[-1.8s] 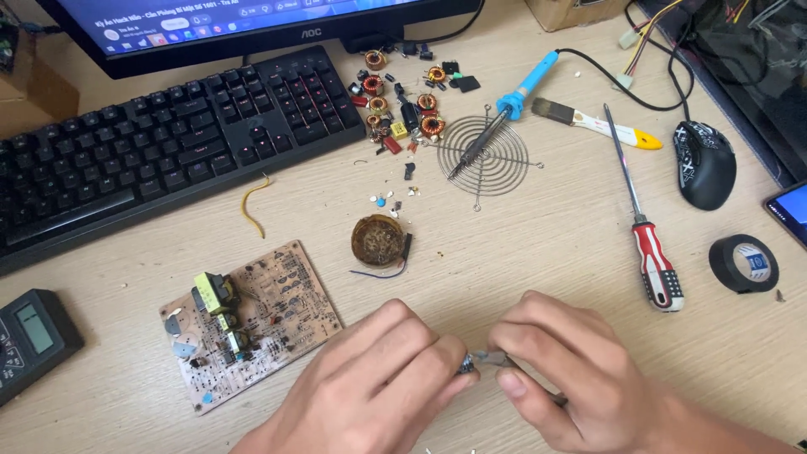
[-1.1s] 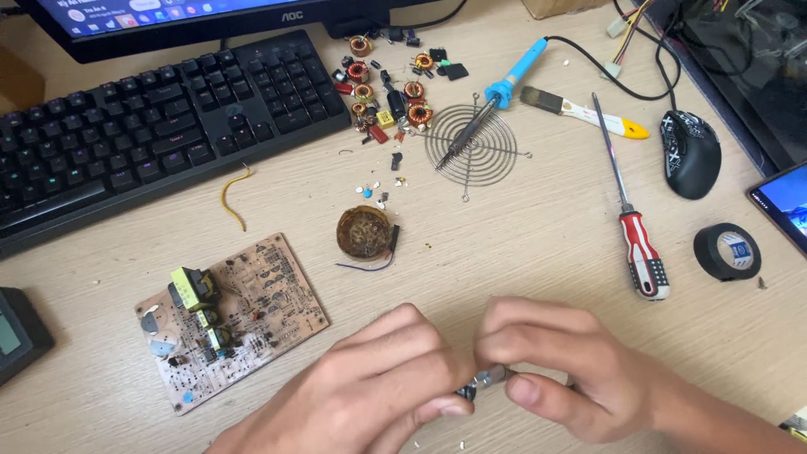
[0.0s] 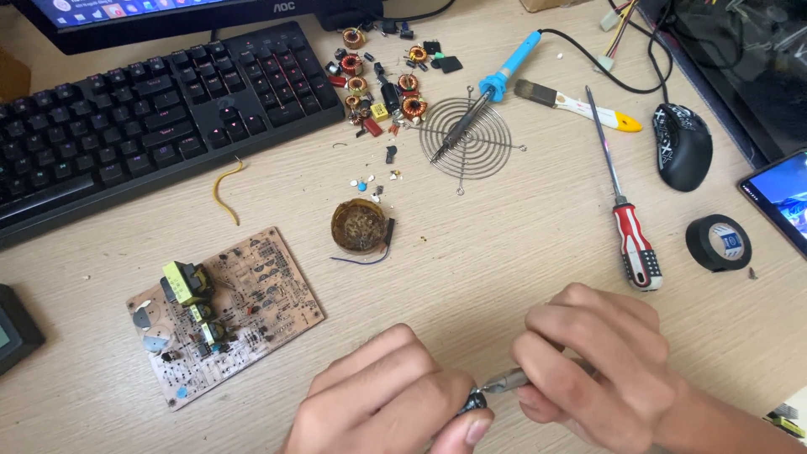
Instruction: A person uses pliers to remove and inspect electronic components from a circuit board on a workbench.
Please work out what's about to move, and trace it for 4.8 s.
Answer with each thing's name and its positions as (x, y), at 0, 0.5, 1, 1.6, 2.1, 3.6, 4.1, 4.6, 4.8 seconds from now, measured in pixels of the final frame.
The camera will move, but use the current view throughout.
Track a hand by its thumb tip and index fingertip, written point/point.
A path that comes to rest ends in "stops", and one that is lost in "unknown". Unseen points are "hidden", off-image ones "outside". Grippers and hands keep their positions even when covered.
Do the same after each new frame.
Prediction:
small metal cutting pliers: (517, 377) (518, 370) (503, 345) (502, 354) (509, 378) (504, 368) (544, 343) (499, 355) (500, 371)
small black cylindrical capacitor: (474, 401) (475, 388) (454, 358) (449, 363) (461, 377) (464, 372) (458, 351) (455, 369) (455, 384)
left hand: (492, 405)/(460, 411) (477, 388)/(478, 399) (456, 367)/(459, 360) (462, 381)/(452, 360) (469, 400)/(458, 379) (463, 384)/(467, 402) (451, 356)/(464, 395) (449, 373)/(437, 415) (442, 382)/(415, 430)
right hand: (524, 394)/(522, 342) (520, 383)/(520, 327) (507, 356)/(511, 315) (505, 372)/(493, 316) (513, 391)/(502, 335) (507, 377)/(496, 360) (548, 348)/(529, 352) (499, 371)/(496, 329) (499, 385)/(490, 338)

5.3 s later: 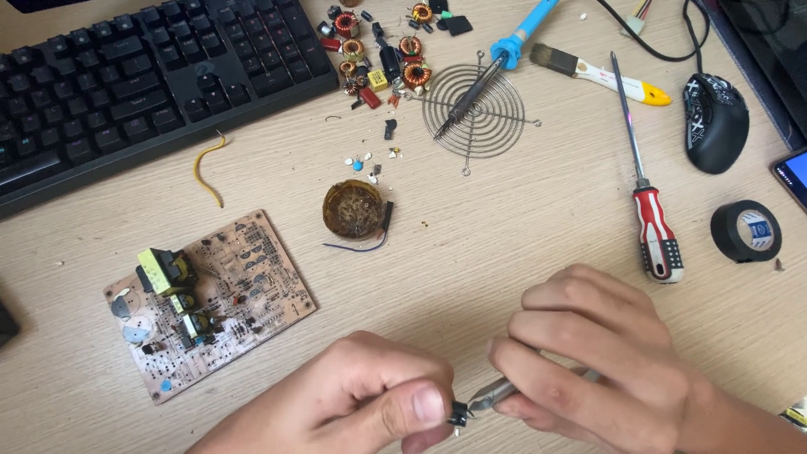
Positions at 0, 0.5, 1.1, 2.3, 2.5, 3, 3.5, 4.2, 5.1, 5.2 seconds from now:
small metal cutting pliers: (503, 390) (493, 385) (487, 354) (491, 335) (494, 333) (503, 354) (495, 373) (496, 375) (498, 362) (500, 356)
small black cylindrical capacitor: (458, 412) (447, 399) (444, 363) (446, 340) (440, 356) (439, 349) (447, 373) (447, 375) (454, 358) (454, 356)
left hand: (441, 399)/(399, 446) (440, 369)/(406, 432) (434, 342)/(417, 401) (462, 365)/(450, 323) (465, 382)/(445, 340) (454, 375)/(449, 336) (466, 390)/(448, 369) (463, 396)/(448, 374) (456, 382)/(475, 358) (451, 370)/(469, 369)
right hand: (501, 406)/(497, 354) (491, 402)/(497, 353) (480, 364)/(496, 331) (496, 350)/(496, 328) (489, 344)/(492, 328) (502, 369)/(502, 321) (488, 382)/(499, 335) (495, 387)/(496, 334) (489, 365)/(516, 339) (491, 360)/(518, 334)

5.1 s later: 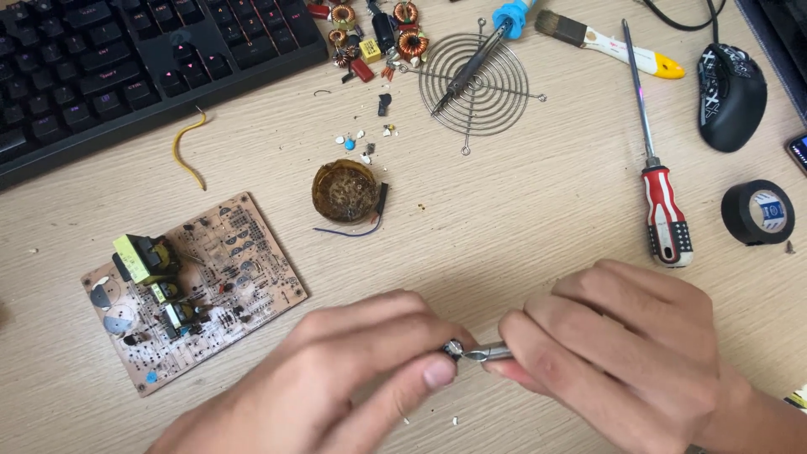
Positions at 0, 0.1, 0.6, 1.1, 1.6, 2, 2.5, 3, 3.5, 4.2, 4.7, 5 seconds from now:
small metal cutting pliers: (498, 352) (500, 345) (498, 312) (482, 328) (482, 344) (506, 333) (499, 339) (495, 357) (504, 361) (498, 358) (497, 345) (494, 337)
small black cylindrical capacitor: (451, 349) (451, 347) (430, 308) (447, 332) (447, 343) (451, 337) (451, 348) (454, 363) (456, 372) (452, 361) (449, 346) (446, 338)
left hand: (453, 376)/(474, 349) (448, 363)/(467, 360) (421, 306)/(435, 292) (438, 330)/(447, 316) (439, 346)/(451, 326) (439, 346)/(437, 338) (439, 362)/(451, 334) (446, 377)/(456, 354) (451, 388)/(457, 363) (450, 376)/(454, 361) (450, 368)/(446, 340) (447, 360)/(441, 332)
right hand: (489, 356)/(518, 327) (492, 350)/(520, 322) (492, 331)/(500, 289) (480, 348)/(492, 307) (485, 361)/(486, 336) (507, 342)/(504, 366) (494, 355)/(505, 313) (488, 369)/(501, 330) (500, 377)/(506, 328) (490, 373)/(512, 327) (497, 362)/(510, 318) (490, 352)/(504, 313)

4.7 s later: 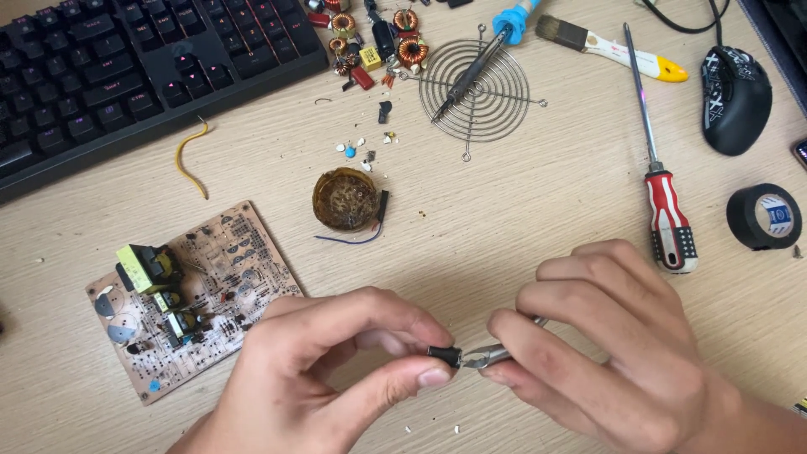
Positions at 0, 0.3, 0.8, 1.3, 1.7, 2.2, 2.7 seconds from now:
small metal cutting pliers: (493, 354) (490, 346) (483, 329) (471, 316) (470, 325) (514, 311) (485, 334)
small black cylindrical capacitor: (444, 356) (441, 347) (438, 328) (437, 325) (436, 327) (439, 323) (446, 342)
left hand: (445, 378)/(441, 349) (441, 370)/(436, 342) (441, 340)/(425, 339) (447, 343)/(425, 335) (442, 346)/(427, 335) (434, 347)/(440, 313) (452, 358)/(450, 328)
right hand: (492, 372)/(507, 326) (485, 361)/(501, 321) (473, 347)/(486, 319) (488, 324)/(467, 292) (489, 337)/(474, 304) (514, 332)/(502, 297) (490, 347)/(492, 311)

